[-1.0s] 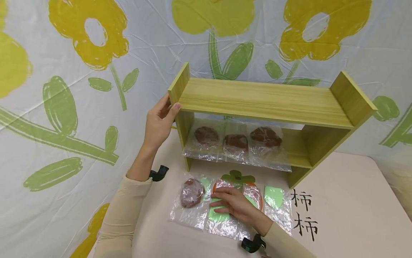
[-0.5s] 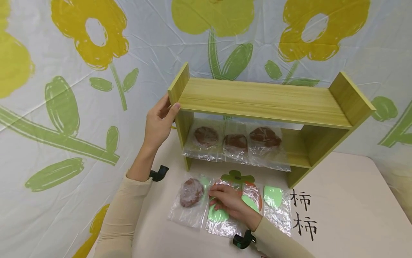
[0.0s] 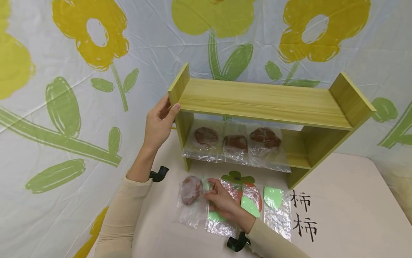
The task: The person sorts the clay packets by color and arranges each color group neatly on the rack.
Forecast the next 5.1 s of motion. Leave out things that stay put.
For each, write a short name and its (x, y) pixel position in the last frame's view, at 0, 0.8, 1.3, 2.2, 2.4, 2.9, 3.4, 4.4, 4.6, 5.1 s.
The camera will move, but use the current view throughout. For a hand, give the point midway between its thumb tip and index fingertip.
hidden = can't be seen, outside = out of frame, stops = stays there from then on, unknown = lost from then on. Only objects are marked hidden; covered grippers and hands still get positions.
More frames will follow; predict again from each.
brown clay packet: (192, 197) (195, 199) (211, 199) (245, 195) (261, 187) (287, 166) (292, 158) (291, 152) stops
right hand: (205, 189) (210, 194) (229, 194) (266, 192) (280, 185) (305, 171) (313, 169) (311, 173) (310, 167) (301, 175)

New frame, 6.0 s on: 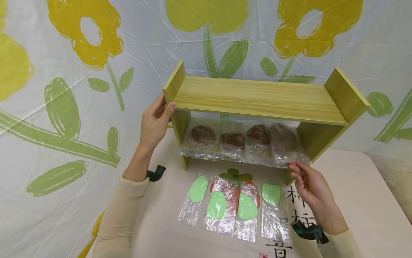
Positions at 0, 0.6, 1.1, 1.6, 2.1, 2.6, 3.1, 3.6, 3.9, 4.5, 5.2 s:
green clay packet: (274, 210) (274, 210) (274, 210) (274, 210) (272, 212) (271, 212) (273, 212) (271, 211) (272, 211) (273, 212) (273, 178)
right hand: (298, 163) (295, 172) (294, 187) (296, 201) (291, 202) (287, 207) (286, 204) (281, 204) (283, 200) (283, 197) (290, 164)

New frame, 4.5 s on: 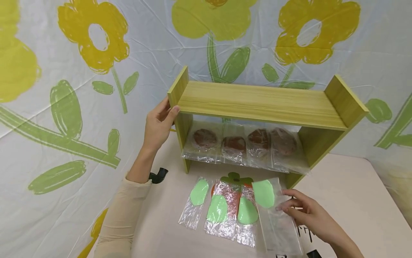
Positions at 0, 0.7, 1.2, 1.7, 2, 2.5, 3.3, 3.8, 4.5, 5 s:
green clay packet: (276, 215) (276, 178) (255, 112) (208, 73) (196, 89) (199, 94) stops
right hand: (285, 202) (292, 166) (275, 97) (223, 58) (211, 71) (219, 72) (247, 126) (256, 178) (258, 206) (258, 209)

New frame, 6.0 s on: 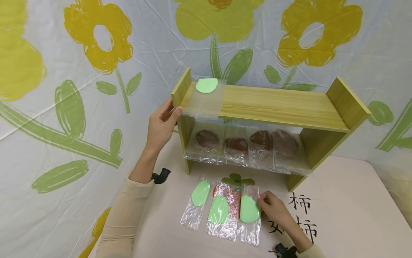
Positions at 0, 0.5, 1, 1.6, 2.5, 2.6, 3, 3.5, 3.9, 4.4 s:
green clay packet: (250, 214) (249, 215) (247, 214) (253, 185) (246, 87) (244, 88) (239, 93) (240, 99) stops
right hand: (260, 203) (257, 204) (253, 203) (264, 176) (261, 75) (257, 75) (251, 79) (265, 75) (270, 110) (261, 163)

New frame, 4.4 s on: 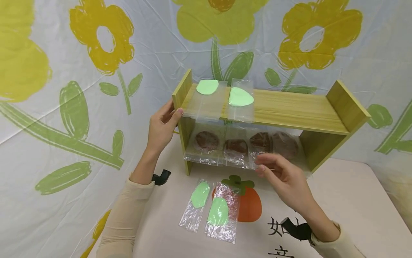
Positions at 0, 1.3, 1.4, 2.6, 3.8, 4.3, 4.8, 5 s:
green clay packet: (223, 213) (223, 213) (223, 213) (228, 212) (235, 209) (258, 181) (297, 106) (296, 92)
right hand: (261, 165) (241, 196) (241, 197) (240, 200) (248, 198) (277, 172) (320, 95) (318, 78)

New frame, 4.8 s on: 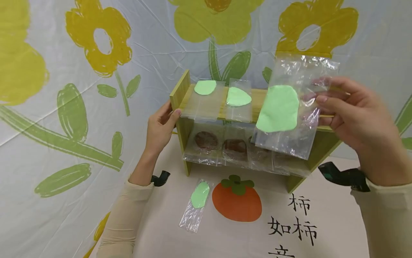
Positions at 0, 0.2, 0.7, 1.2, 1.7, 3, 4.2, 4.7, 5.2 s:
green clay packet: (293, 106) (292, 92) (277, 96) (278, 106) stops
right hand: (317, 94) (314, 77) (291, 78) (303, 74) (305, 107) (227, 191) (213, 187) stops

